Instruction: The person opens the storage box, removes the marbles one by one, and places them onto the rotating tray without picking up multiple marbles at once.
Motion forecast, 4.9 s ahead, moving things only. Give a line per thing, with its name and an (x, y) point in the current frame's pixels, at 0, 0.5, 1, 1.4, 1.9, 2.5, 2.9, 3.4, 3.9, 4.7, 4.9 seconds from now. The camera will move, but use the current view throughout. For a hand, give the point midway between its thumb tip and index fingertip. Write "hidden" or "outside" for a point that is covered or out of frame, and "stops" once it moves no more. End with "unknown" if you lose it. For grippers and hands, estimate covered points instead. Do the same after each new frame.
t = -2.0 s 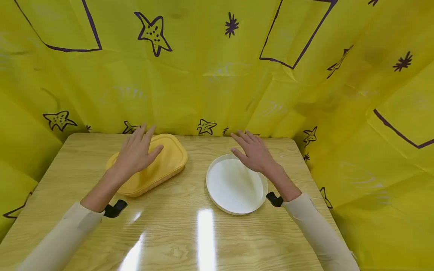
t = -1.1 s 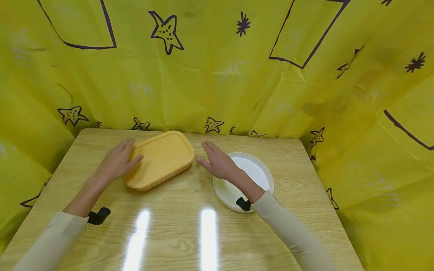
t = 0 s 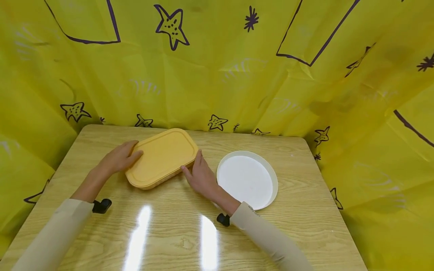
yellow storage box: (162, 163) (162, 164) (160, 164) (161, 164) (162, 166) (172, 168) (179, 171) (184, 177) (183, 182) stops
yellow box lid: (162, 157) (162, 158) (160, 158) (161, 158) (162, 160) (172, 163) (179, 167) (184, 174) (183, 179) stops
left hand: (142, 146) (146, 145) (144, 145) (143, 146) (146, 150) (155, 154) (161, 161) (165, 172) (165, 182) stops
right hand: (194, 158) (194, 156) (194, 157) (193, 155) (195, 154) (204, 152) (209, 154) (212, 157) (210, 159) (212, 161) (212, 166)

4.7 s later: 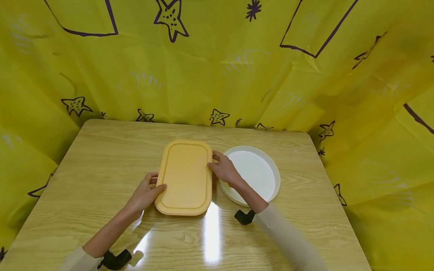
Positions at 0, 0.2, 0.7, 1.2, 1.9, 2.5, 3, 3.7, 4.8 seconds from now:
left hand: (166, 180) (166, 178) (166, 175) (174, 177) (193, 207) (193, 206) (193, 207) (192, 207) (189, 201)
right hand: (213, 157) (213, 162) (211, 180) (208, 194) (205, 197) stops

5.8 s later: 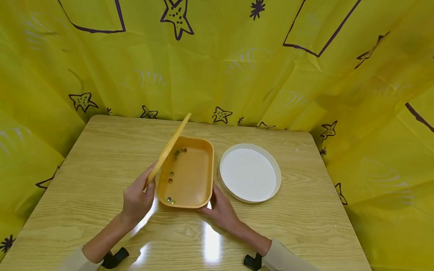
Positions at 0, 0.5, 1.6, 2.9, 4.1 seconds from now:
yellow box lid: (168, 149) (140, 139) (121, 157) (119, 162) (115, 168)
left hand: (156, 173) (122, 154) (96, 167) (95, 184) (98, 200)
right hand: (203, 192) (203, 192) (213, 185) (212, 184) unknown

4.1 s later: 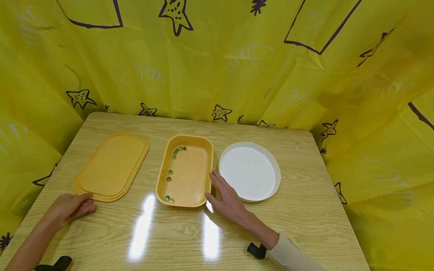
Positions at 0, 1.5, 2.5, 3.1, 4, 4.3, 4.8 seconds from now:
left hand: (96, 198) (141, 177) (174, 159) (179, 156) (181, 158) (181, 159) (180, 156)

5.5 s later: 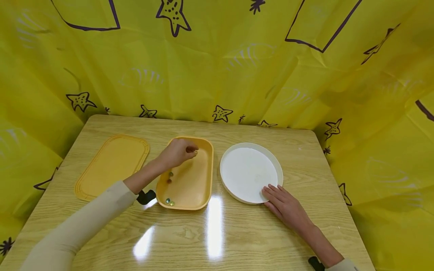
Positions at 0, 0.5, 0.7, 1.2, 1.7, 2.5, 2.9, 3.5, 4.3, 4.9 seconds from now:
yellow-green glass marble: (196, 151) (219, 157) (229, 159) (244, 176) stops
left hand: (200, 153) (223, 158) (233, 161) (247, 177) (248, 177) (244, 175) (244, 175) (244, 175) (246, 165) (210, 147)

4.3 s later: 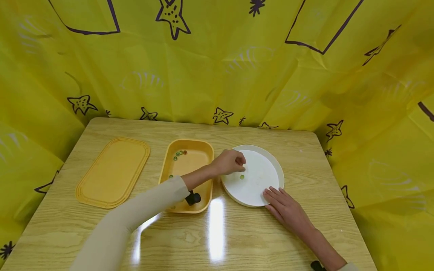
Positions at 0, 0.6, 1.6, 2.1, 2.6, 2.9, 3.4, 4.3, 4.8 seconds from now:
red glass marble: (185, 152) hidden hidden hidden hidden hidden (191, 143) (229, 160) (235, 164)
left hand: (247, 168) (210, 149) (190, 154) (187, 152) (188, 151) (188, 150) (195, 145) (232, 162) (239, 166)

